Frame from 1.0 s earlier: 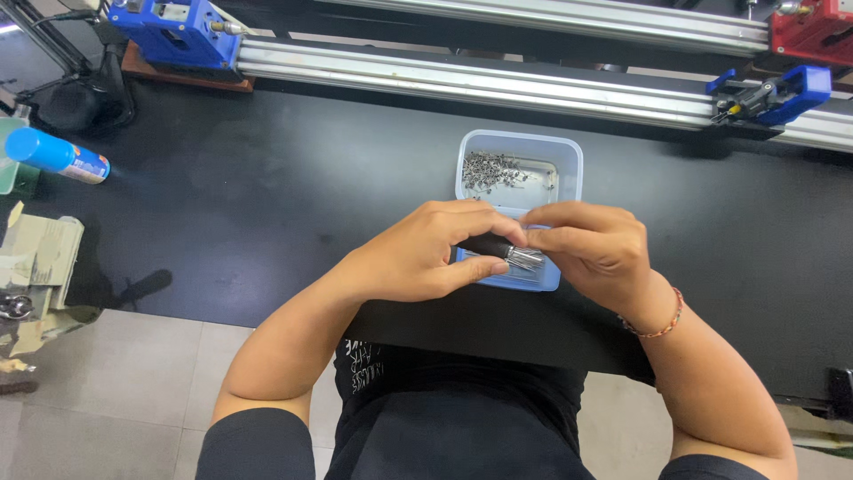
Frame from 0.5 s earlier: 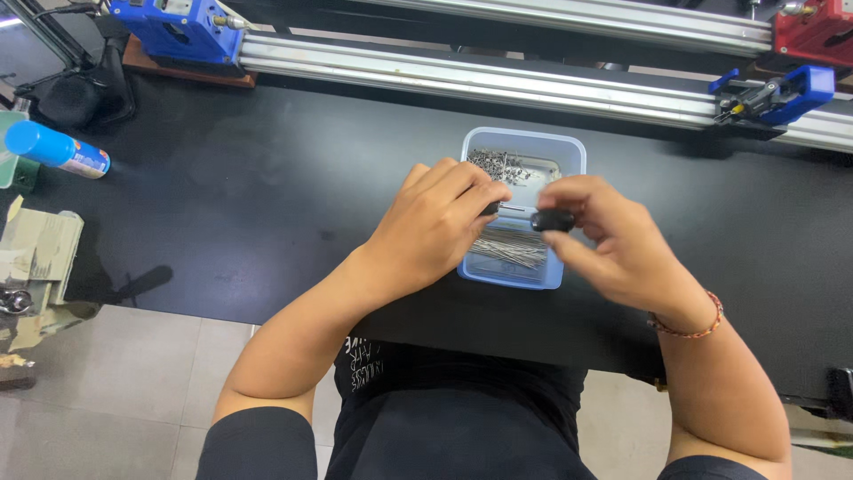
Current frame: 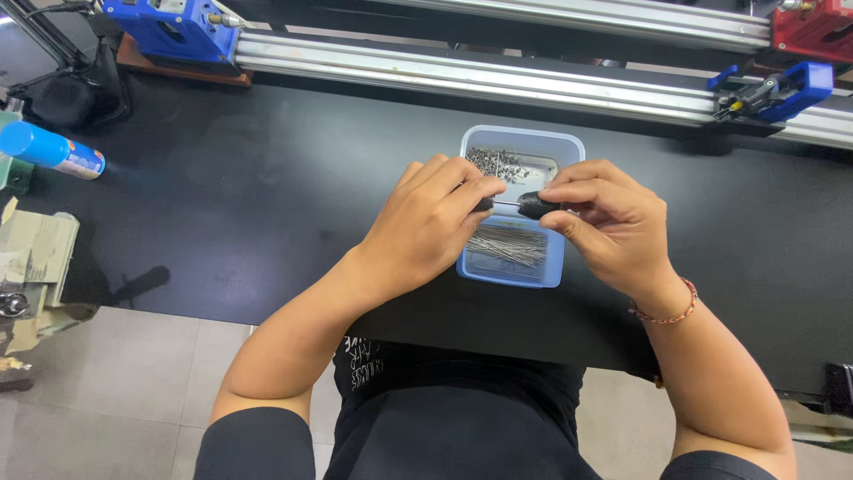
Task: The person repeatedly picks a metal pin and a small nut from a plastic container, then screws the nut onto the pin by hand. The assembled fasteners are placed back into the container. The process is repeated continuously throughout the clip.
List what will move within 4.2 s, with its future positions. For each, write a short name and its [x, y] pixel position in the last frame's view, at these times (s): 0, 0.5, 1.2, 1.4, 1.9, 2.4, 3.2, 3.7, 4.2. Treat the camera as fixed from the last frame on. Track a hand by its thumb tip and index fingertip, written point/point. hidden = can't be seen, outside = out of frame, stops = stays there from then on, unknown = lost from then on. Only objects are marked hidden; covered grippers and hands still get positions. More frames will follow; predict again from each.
black-handled tool with thin metal shaft: [482, 204] [492, 212] [498, 213] [483, 212] hidden hidden hidden [473, 187] [476, 209]
black oval tool with metal tip: [538, 205] [532, 214] [537, 216] [541, 221] [539, 221] [542, 224] [584, 210] [585, 227] [585, 244]
thin metal pin: [517, 245] [511, 243] [514, 237] [514, 239] [513, 233] [514, 227] hidden hidden hidden
left hand: [487, 209]/[504, 187] [496, 219]/[514, 196] [502, 213]/[520, 165] [479, 209]/[523, 205] [493, 210]/[525, 205] [495, 209]/[533, 184] [497, 219]/[519, 153] [485, 202]/[502, 155] [485, 223]/[505, 182]
right hand: [539, 214]/[542, 193] [555, 220]/[528, 216] [531, 225]/[538, 194] [558, 187]/[568, 272] [556, 185]/[588, 264] [557, 192]/[554, 276] [564, 219]/[585, 214] [518, 250]/[523, 255] [546, 244]/[545, 246]

